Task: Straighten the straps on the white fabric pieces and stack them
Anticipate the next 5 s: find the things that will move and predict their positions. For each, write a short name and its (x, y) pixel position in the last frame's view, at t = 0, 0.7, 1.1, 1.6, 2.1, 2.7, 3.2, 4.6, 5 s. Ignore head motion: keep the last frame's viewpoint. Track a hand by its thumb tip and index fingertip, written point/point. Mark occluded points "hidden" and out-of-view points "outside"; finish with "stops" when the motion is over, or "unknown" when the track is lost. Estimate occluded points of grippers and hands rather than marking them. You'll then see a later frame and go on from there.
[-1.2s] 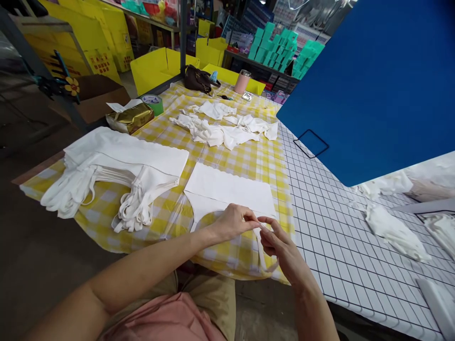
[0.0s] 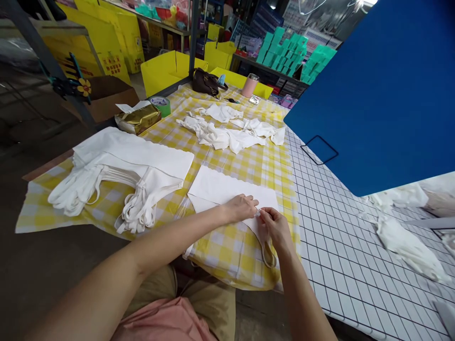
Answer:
left hand: (253, 216)/(249, 215) (253, 210)/(253, 210) (253, 210)/(251, 210) (254, 209)/(252, 211) (254, 207)/(252, 210) (253, 208)/(252, 209) (254, 206)/(252, 207) (199, 208)/(209, 200) (202, 226)/(212, 206)
right hand: (259, 209)/(259, 214) (257, 207)/(256, 209) (256, 205)/(254, 209) (260, 208)/(257, 214) (263, 207)/(261, 211) (263, 208)/(262, 211) (258, 208)/(257, 210) (260, 273)/(258, 267) (170, 266)/(169, 273)

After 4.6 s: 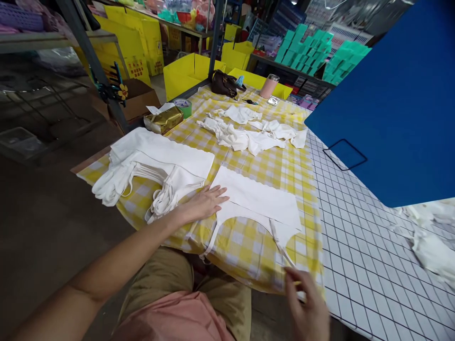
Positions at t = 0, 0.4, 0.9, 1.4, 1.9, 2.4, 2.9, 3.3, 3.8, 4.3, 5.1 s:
white strappy camisole top: (256, 203) (255, 205) (254, 207) (256, 206) (261, 204) (265, 203) (262, 204) (258, 203) stops
left hand: (220, 207)/(228, 200) (222, 224)/(231, 206) (222, 227)/(231, 206) (220, 227)/(232, 207) (269, 231)/(261, 238) (257, 211)/(247, 220) (248, 211)/(242, 218) (233, 202)/(234, 202) (235, 196)/(236, 198) stops
right hand: (282, 276)/(279, 270) (195, 259)/(191, 266) (253, 308)/(242, 306) (294, 260)/(284, 253) (271, 228)/(260, 228) (252, 214)/(245, 219) (253, 211)/(242, 208) (250, 207)/(244, 203) (246, 200)/(241, 196) (244, 200)/(239, 195) (247, 201)/(239, 201)

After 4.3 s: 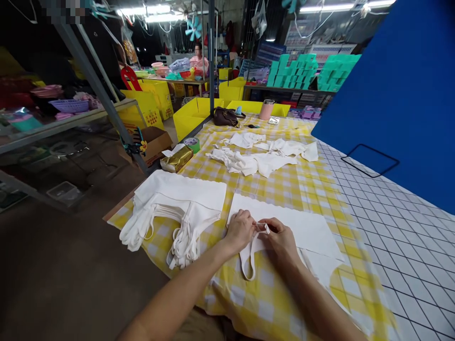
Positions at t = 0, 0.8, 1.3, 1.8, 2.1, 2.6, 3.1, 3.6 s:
left hand: (256, 226)/(255, 227) (255, 225)/(256, 229) (241, 212)/(248, 209) (295, 251)/(301, 243) (305, 241)/(305, 247) (304, 237)/(301, 243) (306, 240)/(301, 243) (264, 229)/(278, 222)
right hand: (265, 230)/(258, 224) (269, 232)/(259, 232) (290, 272)/(274, 264) (307, 257)/(316, 268) (319, 238)/(322, 245) (310, 233)/(317, 244) (310, 232)/(313, 242) (318, 233)/(313, 235)

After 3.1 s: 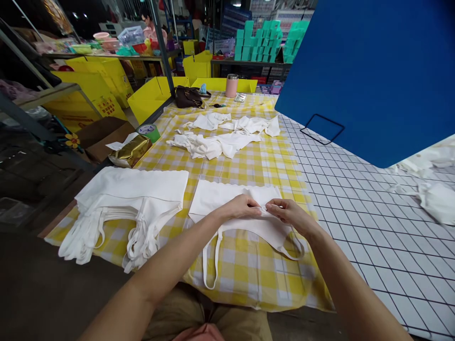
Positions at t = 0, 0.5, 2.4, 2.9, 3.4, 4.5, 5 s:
white strappy camisole top: (240, 207) (242, 206) (226, 226) (185, 224) (177, 182) (201, 234) (205, 231)
left hand: (262, 214)/(259, 217) (227, 211)/(240, 201) (214, 225)/(204, 199) (178, 196)/(193, 197) (180, 178)/(191, 172) (215, 215)/(213, 210) (196, 222)/(194, 234)
right hand: (265, 205)/(269, 214) (273, 205)/(271, 207) (229, 190)/(222, 201) (187, 214)/(189, 209) (185, 156)/(193, 162) (194, 198)/(211, 207) (211, 216)/(213, 210)

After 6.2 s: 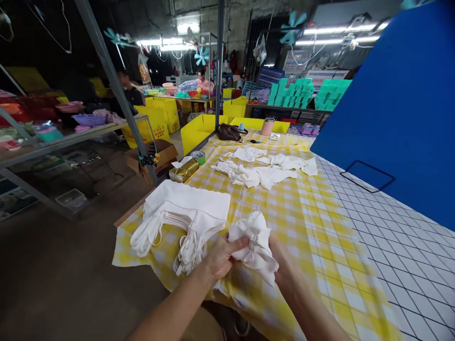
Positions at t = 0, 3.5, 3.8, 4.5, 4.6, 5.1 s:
white strappy camisole top: (254, 242) (182, 167) stops
white strappy camisole top: (273, 176) (273, 176) (273, 176) (283, 212) (291, 232) (297, 265)

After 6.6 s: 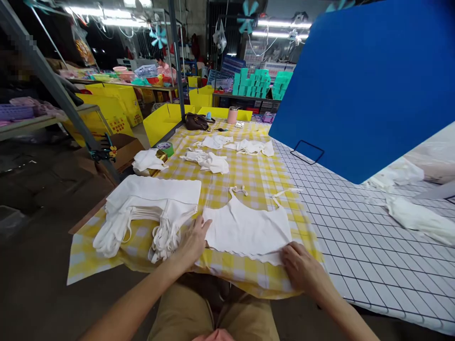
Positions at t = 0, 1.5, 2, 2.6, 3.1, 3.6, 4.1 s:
white strappy camisole top: (247, 230) (278, 225) (311, 248) (249, 233) (252, 232) (254, 227) (252, 222)
left hand: (200, 237)/(211, 223) (193, 172)/(204, 170) (141, 155)/(166, 147) (213, 197)/(209, 199) (214, 206)/(211, 201) (225, 200)/(220, 195) (222, 195)/(216, 187)
right hand: (286, 253)/(282, 254) (371, 247)/(344, 244) unknown

